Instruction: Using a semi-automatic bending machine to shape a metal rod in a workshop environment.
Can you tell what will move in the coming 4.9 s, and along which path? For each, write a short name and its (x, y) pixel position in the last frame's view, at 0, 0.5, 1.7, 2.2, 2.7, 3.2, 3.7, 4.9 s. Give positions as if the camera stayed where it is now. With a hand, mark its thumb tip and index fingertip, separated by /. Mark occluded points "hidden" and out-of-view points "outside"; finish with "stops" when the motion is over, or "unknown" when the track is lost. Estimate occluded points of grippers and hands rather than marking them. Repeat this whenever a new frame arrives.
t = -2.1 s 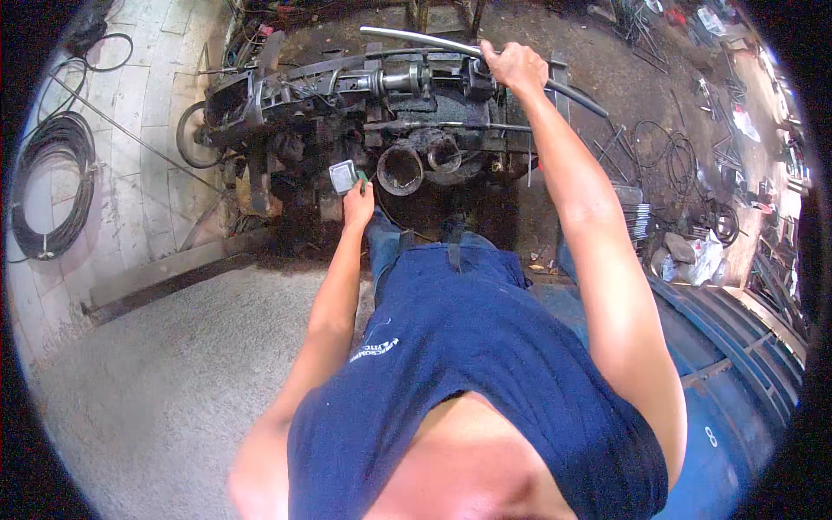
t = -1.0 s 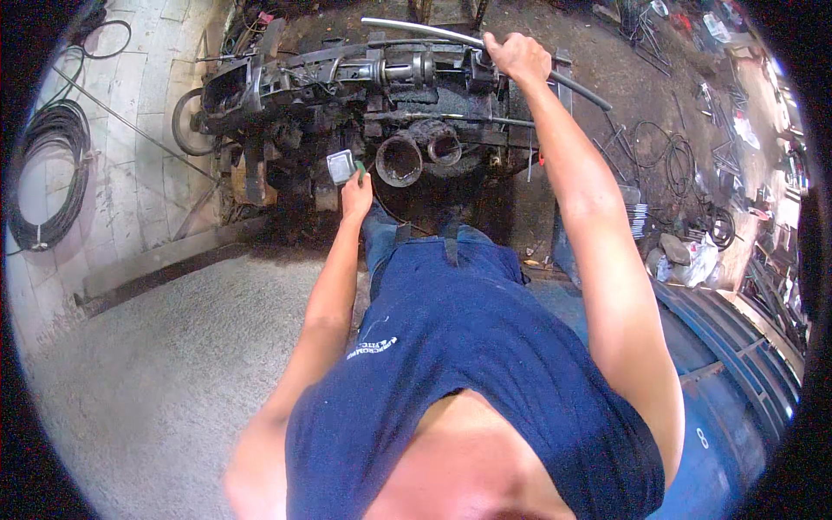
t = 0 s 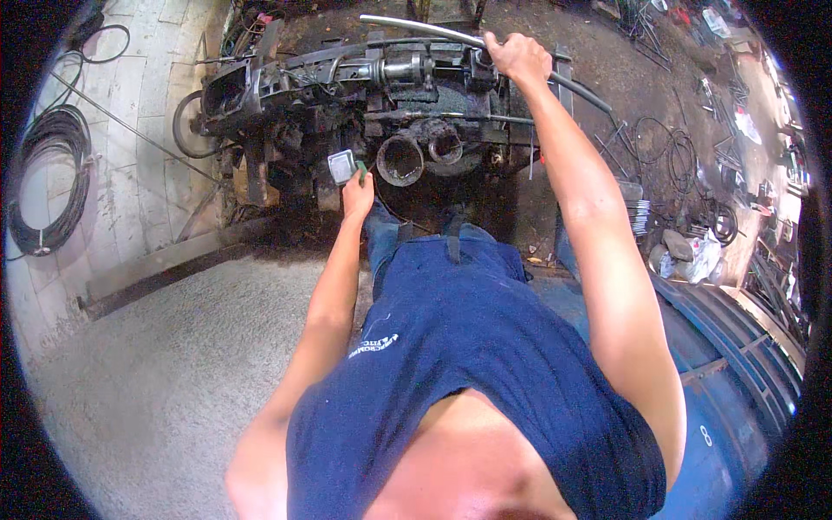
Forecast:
thin metal rod: (532, 162) (532, 162) (532, 162) (532, 162) (532, 162) (532, 162) (532, 162) (510, 187)
left hand: (368, 174)/(361, 171) (368, 173)/(360, 171) (370, 176)/(362, 175) (370, 176)/(364, 176) (370, 175)/(366, 181) (371, 182)/(366, 189) (385, 191)/(373, 196) (377, 150)/(373, 137)
right hand: (486, 36)/(510, 49) (483, 35)/(507, 47) (488, 36)/(510, 49) (487, 36)/(510, 49) (483, 34)/(507, 46) (485, 39)/(508, 47) (488, 36)/(510, 35) (514, 233)/(515, 235)

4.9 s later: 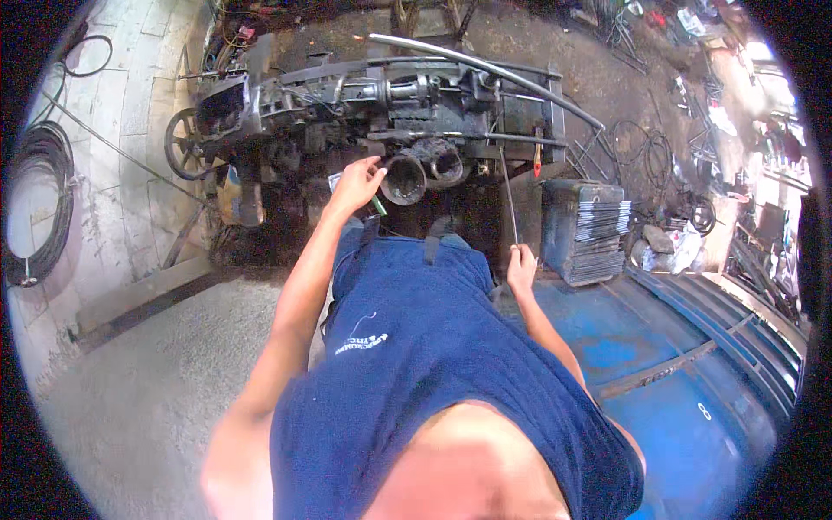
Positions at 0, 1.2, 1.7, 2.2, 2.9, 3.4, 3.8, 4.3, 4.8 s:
thin metal rod: (510, 201) (243, 160) (263, 96) (243, 99) (253, 111) (470, 184) (521, 165) (540, 143) hidden
dark spoked handwheel: (190, 144) (203, 142) (189, 145) (209, 142) (204, 144) (189, 146) stops
left hand: (384, 171)/(377, 157) (192, 113)/(189, 122) (172, 141)/(182, 141) (199, 107)/(204, 118) (187, 114)/(190, 123) (282, 161)/(279, 156) (361, 209)/(355, 209) (361, 195)/(368, 201) (355, 184)/(356, 185)
right hand: (515, 245)/(515, 246) (253, 143)/(249, 154) (278, 107)/(301, 98) (268, 82)/(287, 71) (279, 110)/(306, 109) (484, 222)/(485, 237) (520, 187)/(521, 185) (524, 156)/(527, 156) (490, 55)/(499, 54)

